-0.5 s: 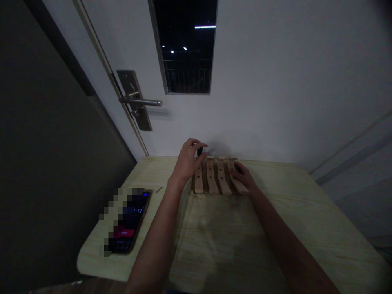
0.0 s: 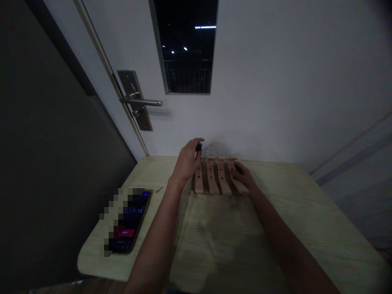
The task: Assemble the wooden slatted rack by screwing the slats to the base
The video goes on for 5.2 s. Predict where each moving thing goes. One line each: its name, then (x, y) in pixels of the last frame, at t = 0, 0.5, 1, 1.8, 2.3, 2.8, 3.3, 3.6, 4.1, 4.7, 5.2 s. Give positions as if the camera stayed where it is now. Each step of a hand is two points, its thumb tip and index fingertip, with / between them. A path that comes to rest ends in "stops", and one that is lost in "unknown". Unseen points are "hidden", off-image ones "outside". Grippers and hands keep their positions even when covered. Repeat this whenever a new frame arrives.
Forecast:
black-handled screwdriver: (199, 149) (199, 151) (198, 150) (200, 148) (206, 161) (193, 183) (206, 162) (213, 160) (206, 155) (202, 157) (210, 150)
small metal screw: (159, 189) (159, 189) (159, 189) (159, 189) (159, 189) (168, 186) (176, 183) (181, 181) (192, 171) (196, 172) (198, 173)
left hand: (198, 154)/(206, 142) (202, 156)/(206, 149) (197, 156)/(205, 146) (204, 154)/(207, 143) (211, 168)/(211, 156) (178, 176)/(181, 173) (167, 189)/(173, 186) (176, 186)/(183, 178) (197, 169)/(191, 164) (200, 172)/(199, 166) (199, 174)/(198, 173)
right hand: (229, 170)/(228, 165) (229, 170)/(229, 165) (230, 171)/(230, 166) (232, 166)/(231, 158) (216, 178)/(214, 172) (195, 196)/(197, 185) (208, 174)/(205, 172) (207, 168)/(206, 169) (198, 166)/(198, 166) (196, 166)/(198, 166) (206, 154)/(204, 158)

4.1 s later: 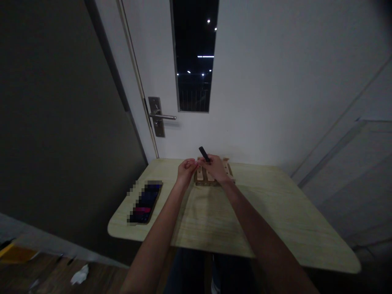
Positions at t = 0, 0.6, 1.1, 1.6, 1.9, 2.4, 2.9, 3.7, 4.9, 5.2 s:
left hand: (198, 163)/(194, 161) (201, 167)/(200, 163) (199, 171)/(198, 170) (199, 171)/(199, 173) (198, 172)/(199, 173) (198, 172)/(198, 173) (198, 173)/(198, 173) (198, 173)/(198, 174) (198, 175)/(200, 166) (198, 175)/(200, 166)
right hand: (199, 162)/(199, 162) (198, 162)/(199, 163) (205, 153)/(204, 156) (201, 156)/(201, 155) (201, 158)/(201, 156) (202, 158)/(202, 157) (200, 160)/(201, 159) (203, 156)/(197, 150) (201, 155)/(200, 151) (202, 154)/(199, 148)

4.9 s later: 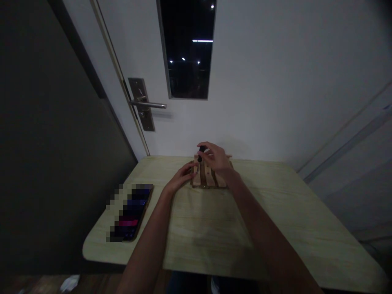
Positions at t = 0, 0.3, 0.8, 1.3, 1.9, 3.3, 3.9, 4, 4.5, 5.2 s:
right hand: (199, 153)/(197, 147) (201, 152)/(197, 144) (200, 152)/(195, 144) (199, 153)/(193, 147) stops

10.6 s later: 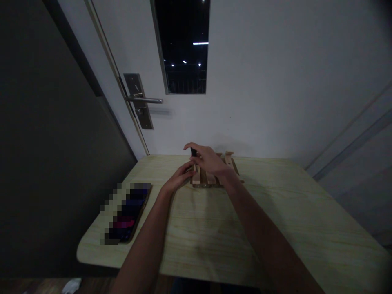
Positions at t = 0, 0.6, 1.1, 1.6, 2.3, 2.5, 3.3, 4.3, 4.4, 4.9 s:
right hand: (194, 159)/(184, 152) (195, 160)/(181, 143) (195, 159)/(186, 146) (195, 160)/(186, 148) (193, 160)/(182, 146) (193, 160)/(183, 149) (194, 160)/(184, 148) stops

